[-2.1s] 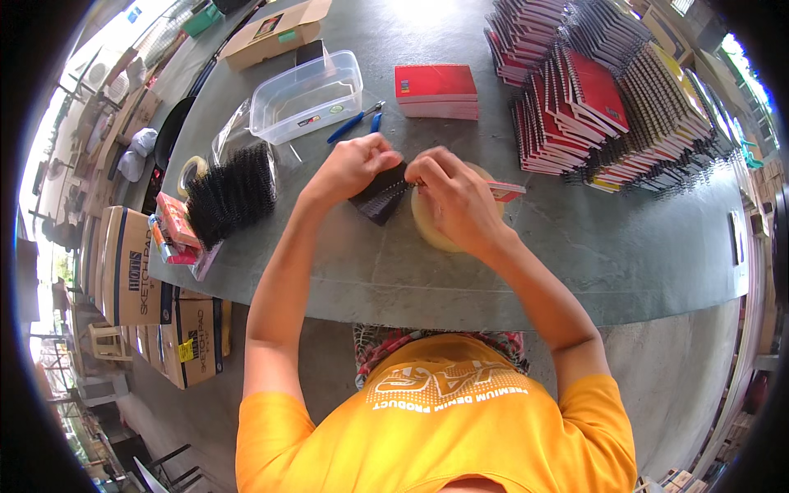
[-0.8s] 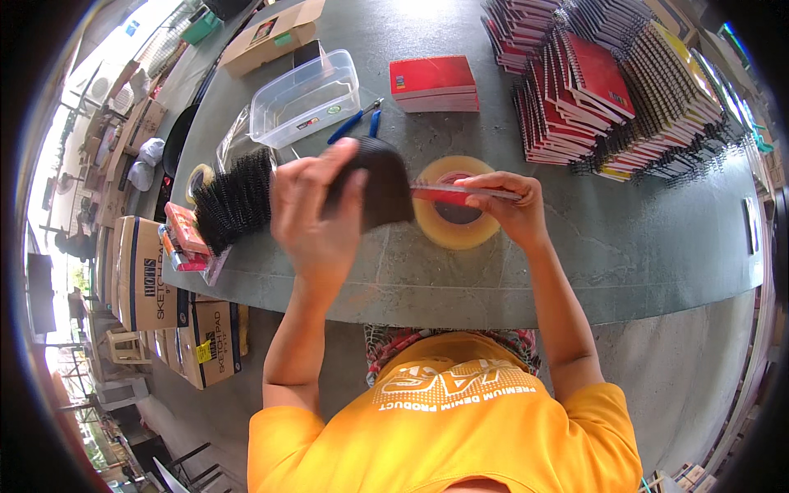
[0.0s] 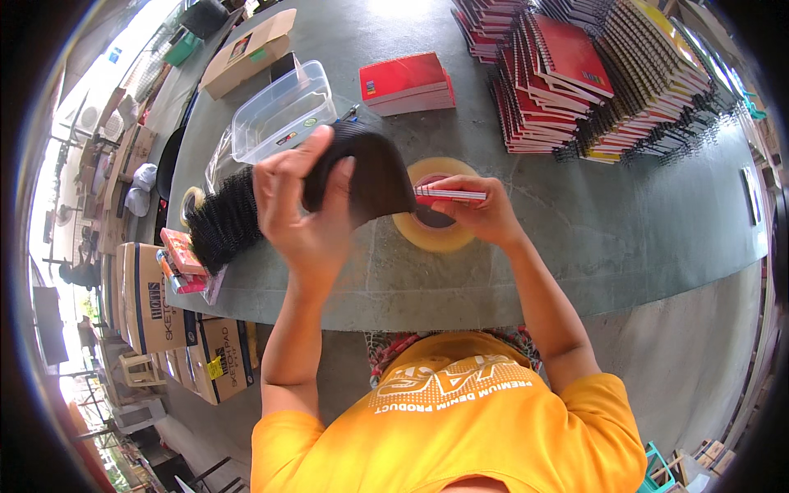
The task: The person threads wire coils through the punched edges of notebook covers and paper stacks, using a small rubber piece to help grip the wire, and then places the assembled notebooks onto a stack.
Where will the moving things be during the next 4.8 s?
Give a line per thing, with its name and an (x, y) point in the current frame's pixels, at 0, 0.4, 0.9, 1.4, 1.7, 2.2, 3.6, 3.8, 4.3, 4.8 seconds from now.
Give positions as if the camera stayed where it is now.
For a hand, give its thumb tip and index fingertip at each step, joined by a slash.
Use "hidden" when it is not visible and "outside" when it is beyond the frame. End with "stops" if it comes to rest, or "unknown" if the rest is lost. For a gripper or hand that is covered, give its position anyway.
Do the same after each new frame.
black rubber grip piece: (367, 175) (443, 239) (349, 222) (351, 250) stops
red notebook: (444, 195) (465, 193) (412, 195) (447, 194) (390, 192) (473, 154) (574, 48) stops
red notebook: (402, 75) (402, 75) (402, 75) (402, 75) (402, 75) (402, 75) (397, 73) (470, 130) (411, 184) (407, 191)
black wire coil: (422, 190) (347, 185) (383, 181) (435, 188) (371, 183) (463, 145) (546, 43) stops
left hand: (372, 178)/(371, 148) (424, 209)/(438, 184) (329, 202)/(322, 187) (446, 195)/(444, 177) (468, 205)/(472, 192) (449, 175)/(443, 132) (364, 88)/(371, 77) (419, 158)/(431, 149) (252, 208)/(244, 206) (237, 211)/(245, 210)
right hand: (436, 206)/(429, 186) (440, 208)/(424, 186) (438, 193)/(426, 174) (442, 203)/(432, 192) (451, 204)/(442, 201) (482, 166)/(473, 148) (490, 170)/(484, 169) (496, 143)/(490, 131) (424, 182)/(424, 179) (418, 186)/(412, 176)

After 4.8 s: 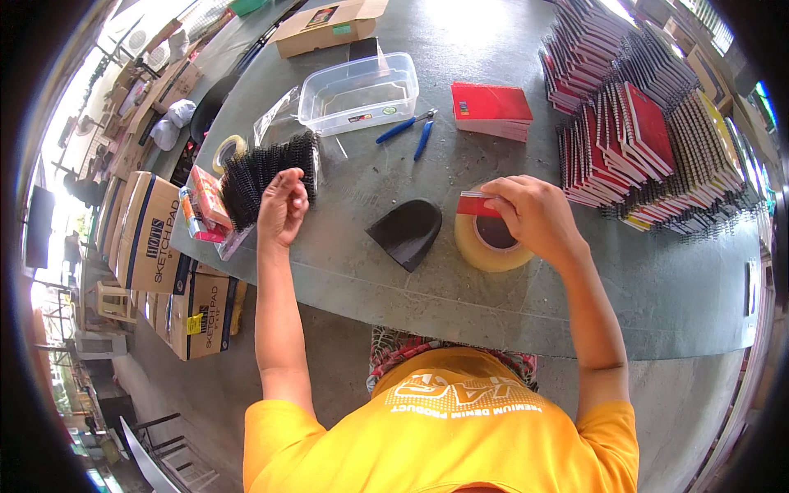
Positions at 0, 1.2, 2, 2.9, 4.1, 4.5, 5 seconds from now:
black rubber grip piece: (407, 233) (407, 233) (407, 233) (407, 233) (407, 233) (407, 233) (414, 274)
red notebook: (481, 205) (508, 203) (503, 201) (502, 203) (503, 205) (499, 204) (472, 189)
black wire coil: (296, 191) (438, 225) (452, 192) (450, 200) (457, 187) (449, 181) (411, 165)
left hand: (288, 174)/(296, 174) (449, 191)/(451, 222) (451, 177)/(447, 175) (449, 192)/(451, 215) (454, 182)/(448, 173) (438, 190)/(436, 179) (400, 256)/(412, 226)
right hand: (490, 204)/(487, 193) (466, 199)/(477, 197) (483, 198)/(472, 189) (479, 198)/(472, 192) (481, 199)/(471, 187) (467, 191)/(472, 180) (491, 190)/(494, 179)

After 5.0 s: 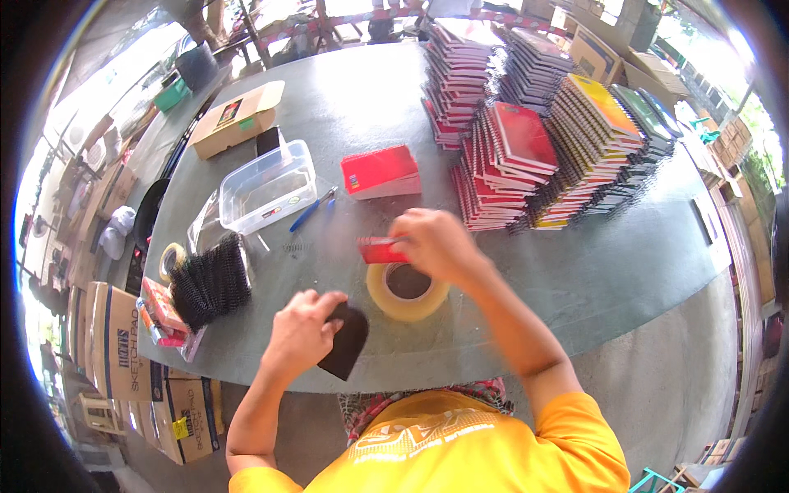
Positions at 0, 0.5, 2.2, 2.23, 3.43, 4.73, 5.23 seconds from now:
black rubber grip piece: (344, 339) (369, 283) (347, 316) (352, 314) (352, 304) stops
red notebook: (388, 250) (410, 253) (384, 270) (386, 271) (430, 267) (387, 268) (506, 160)
black wire coil: (323, 245) (359, 239) (367, 259) (369, 260) (432, 263) (377, 262) (490, 164)
left hand: (334, 326)/(337, 298) (356, 273)/(366, 247) (321, 302)/(322, 285) (328, 298)/(329, 281) (424, 276)/(431, 249) (452, 280)/(462, 268) (499, 433)/(544, 388)
right hand: (397, 249)/(398, 238) (412, 257)/(408, 244) (398, 267)/(388, 251) (399, 269)/(389, 253) (433, 277)/(433, 258) (443, 282)/(441, 269) (526, 202)/(522, 173)

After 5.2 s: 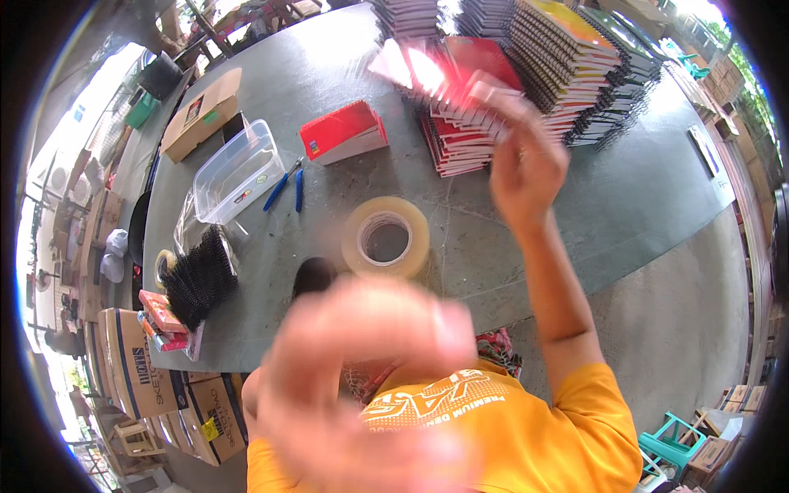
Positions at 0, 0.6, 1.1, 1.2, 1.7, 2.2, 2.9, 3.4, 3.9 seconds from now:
black rubber grip piece: (314, 279) (314, 279) (298, 224) (298, 222) (280, 227) stops
red notebook: (446, 89) (478, 67) stops
red notebook: (338, 128) (338, 128) (338, 128) (336, 128) (342, 178) (360, 214) (355, 219) (374, 205) (376, 210)
black wire coil: (425, 96) (450, 69) stops
black wire coil: hidden hidden hidden hidden hidden hidden (203, 270) (316, 241) (324, 228)
left hand: (452, 419)/(476, 376) (355, 351)/(354, 320) (310, 253)/(299, 241) (312, 249)/(299, 239) (317, 232)/(301, 219) (347, 232)/(339, 213) (211, 267)/(202, 275) (314, 244)/(309, 230) (321, 229)/(321, 226)
right hand: (480, 131)/(466, 99) (403, 220)/(396, 180) (346, 204)/(337, 187) (332, 165)/(323, 154) (359, 170)/(358, 160) (364, 217)/(360, 199) (362, 210)/(352, 204) (331, 221)/(346, 213) (338, 223)/(335, 218)

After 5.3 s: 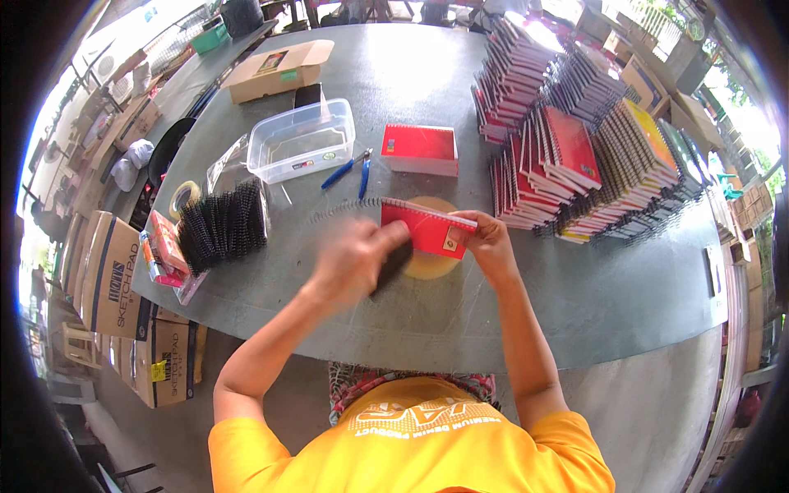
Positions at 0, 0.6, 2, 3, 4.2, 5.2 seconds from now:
black rubber grip piece: (392, 264) (413, 248) (411, 313) (362, 289) stops
red notebook: (427, 229) (434, 231) (413, 228) (382, 223) (442, 142) (575, 140)
black wire coil: (351, 207) (387, 209) (409, 218) (381, 215) (449, 111) (603, 158)
left hand: (361, 235)/(379, 210) (390, 238)/(401, 213) (402, 292)/(418, 278) (457, 245)/(466, 226) (400, 131)/(389, 108) (402, 160)/(403, 144)
right hand: (453, 235)/(449, 222) (447, 241)/(442, 225) (442, 242)/(435, 224) (449, 244)/(447, 232) (566, 182)/(581, 165) (552, 237)/(548, 215)

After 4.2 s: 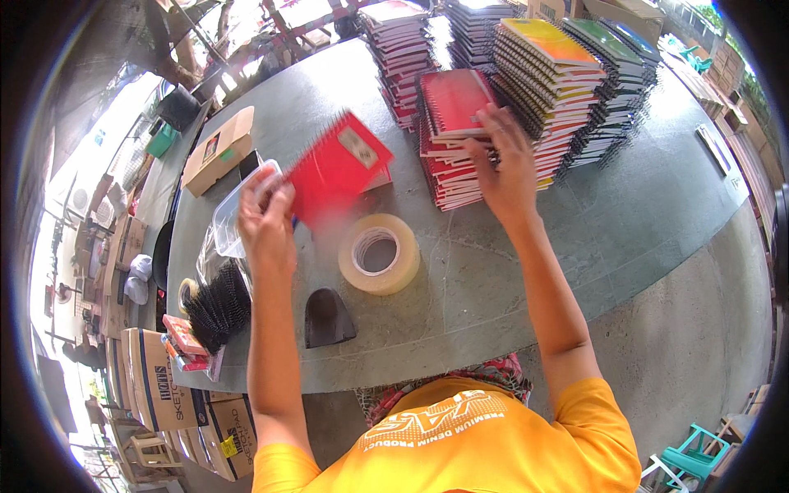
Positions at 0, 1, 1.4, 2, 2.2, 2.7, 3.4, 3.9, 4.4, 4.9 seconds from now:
black rubber grip piece: (328, 318) (328, 318) (328, 318) (328, 318) (328, 318) (328, 318) (328, 318) (328, 318) (328, 320) (346, 300)
red notebook: (335, 169) (461, 94) stops
red notebook: (380, 176) (339, 166) (396, 218) (363, 245) (350, 258) (372, 246) (381, 251) (405, 239) (358, 246) (367, 250)
black wire coil: (313, 145) (491, 97) (491, 97) (491, 97) (491, 97) (491, 97) (491, 97) (491, 97) hidden hidden
black wire coil: hidden hidden hidden hidden (214, 298) (335, 351) (332, 258) (309, 266) (300, 260) (315, 239)
left hand: (286, 184)/(271, 169) (336, 191)/(330, 176) (359, 246)/(364, 232) (227, 299)/(222, 305) (222, 295)/(217, 297) (339, 286)/(330, 254) (332, 264)/(325, 254) (304, 270)/(302, 259) (326, 311)/(312, 288) (318, 283)/(316, 262)
right hand: (470, 143)/(478, 116) (467, 210)/(456, 189) (402, 221)/(402, 200) (373, 243)/(378, 233) (353, 252)/(354, 241) (356, 258)/(365, 247) (348, 265)/(359, 258) (333, 255)/(331, 245) (366, 240)/(363, 222) (378, 245)/(372, 233)

